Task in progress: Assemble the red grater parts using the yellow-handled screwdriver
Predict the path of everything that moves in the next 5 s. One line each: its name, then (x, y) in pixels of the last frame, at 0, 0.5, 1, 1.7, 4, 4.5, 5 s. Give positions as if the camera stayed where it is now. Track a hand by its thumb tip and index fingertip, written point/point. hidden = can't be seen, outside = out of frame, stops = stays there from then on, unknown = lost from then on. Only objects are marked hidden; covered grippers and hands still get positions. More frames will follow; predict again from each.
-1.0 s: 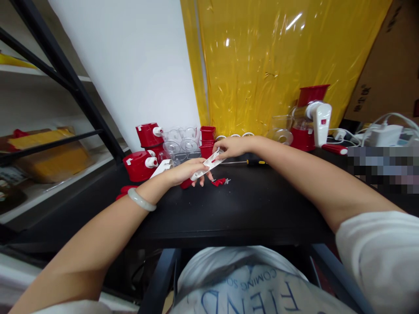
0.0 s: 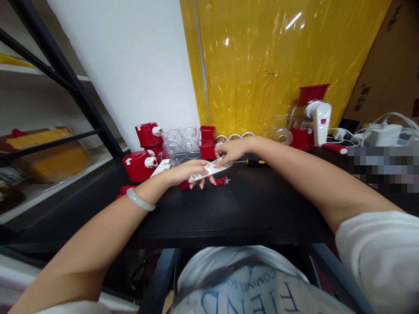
white crank handle with red grip: (204, 168) (204, 169) (204, 169) (191, 161) (153, 168) (150, 172) (153, 174)
white crank cover plate: (210, 172) (211, 172) (211, 172) (192, 169) (167, 179) (160, 195) (160, 192)
left hand: (210, 173)/(217, 170) (210, 175)/(217, 171) (211, 175)/(217, 171) (196, 170)/(197, 162) (157, 170)/(156, 165) (157, 166)/(156, 166) (165, 153)/(157, 152)
right hand: (217, 168)/(221, 161) (218, 170)/(223, 163) (217, 169)/(223, 162) (201, 160)/(204, 152) (144, 197)/(140, 203) (151, 185)/(147, 188) (162, 178)/(161, 181)

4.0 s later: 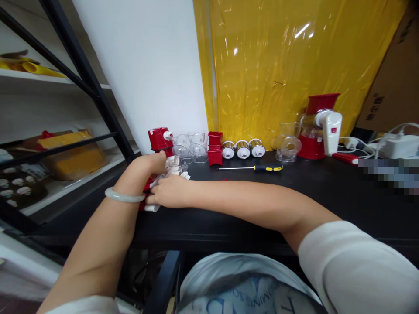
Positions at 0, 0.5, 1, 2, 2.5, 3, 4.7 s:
white crank cover plate: (177, 181) (169, 197) (170, 194) (179, 197) (174, 190) hidden (167, 199)
left hand: (167, 172)/(166, 167) (168, 169)/(166, 168) (176, 156)/(168, 155) (192, 192)/(195, 177) (177, 182)/(186, 171) unknown
right hand: (155, 198)/(151, 203) (162, 186)/(158, 189) (173, 180)/(171, 183) (240, 141)/(243, 142) (241, 137)/(245, 139) (241, 136)/(246, 138) (171, 218)/(165, 211)

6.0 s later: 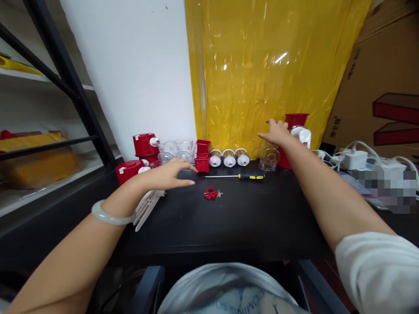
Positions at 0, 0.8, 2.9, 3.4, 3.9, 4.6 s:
clear plastic grater housing: (269, 154) (269, 154) (197, 154) (195, 155) (194, 153) (195, 159)
left hand: (194, 183)/(197, 173) (193, 176)/(194, 168) (195, 162)/(189, 154) (193, 163)/(188, 153) (193, 162)/(186, 152) (197, 170)/(188, 158)
right hand: (257, 133)/(268, 122) (262, 116)/(268, 108) unknown

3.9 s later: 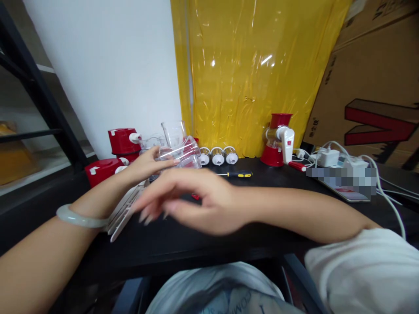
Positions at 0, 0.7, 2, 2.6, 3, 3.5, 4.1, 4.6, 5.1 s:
clear plastic grater housing: (179, 151) (181, 157) (157, 134) (154, 131) (153, 129) (154, 134) (159, 139) (179, 159) (185, 166)
yellow and black screwdriver: (228, 174) (223, 174) (233, 146) (233, 144) (232, 146) (233, 146) (239, 142) (246, 148) (246, 154)
left hand: (179, 161)/(172, 150) (184, 169)/(174, 156) (145, 131)/(169, 142) (146, 130)/(166, 142) (161, 138)/(157, 144) (158, 134)/(163, 143) (155, 143)/(143, 130) (173, 169)/(167, 148) (176, 178)/(172, 157)
right hand: (171, 201)/(143, 206) (226, 177)/(225, 175) (237, 152)/(236, 147) (237, 150)/(236, 145) (236, 151)/(236, 147) (236, 151)/(236, 149) (241, 146)/(242, 144) (254, 144)/(258, 146) (258, 140)/(261, 154)

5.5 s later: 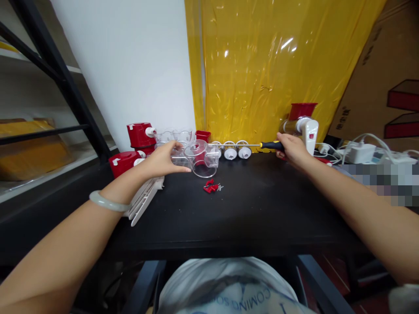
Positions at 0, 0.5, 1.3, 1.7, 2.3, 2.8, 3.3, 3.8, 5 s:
left hand: (190, 170)/(183, 150) (190, 175)/(185, 155) (190, 178)/(186, 161) (192, 178)/(189, 160) (191, 178)/(187, 161) (191, 178)/(185, 164) stops
right hand: (275, 131)/(278, 144) (273, 132)/(278, 143) (274, 130)/(278, 140) (278, 128)/(282, 137) (278, 127)/(281, 139) (275, 132)/(276, 135) (270, 142)/(276, 133) (273, 135)/(275, 135) (276, 135)/(281, 131)

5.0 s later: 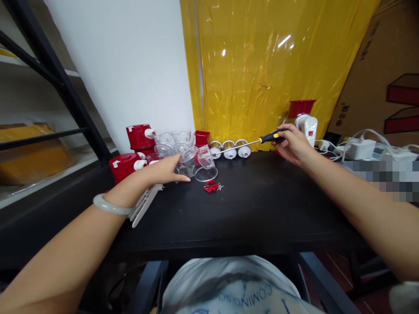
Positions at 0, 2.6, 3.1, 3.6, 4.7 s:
right hand: (274, 133)/(280, 130) (269, 131)/(271, 136) (269, 130)/(272, 136) (269, 130)/(272, 136) (281, 125)/(275, 134)

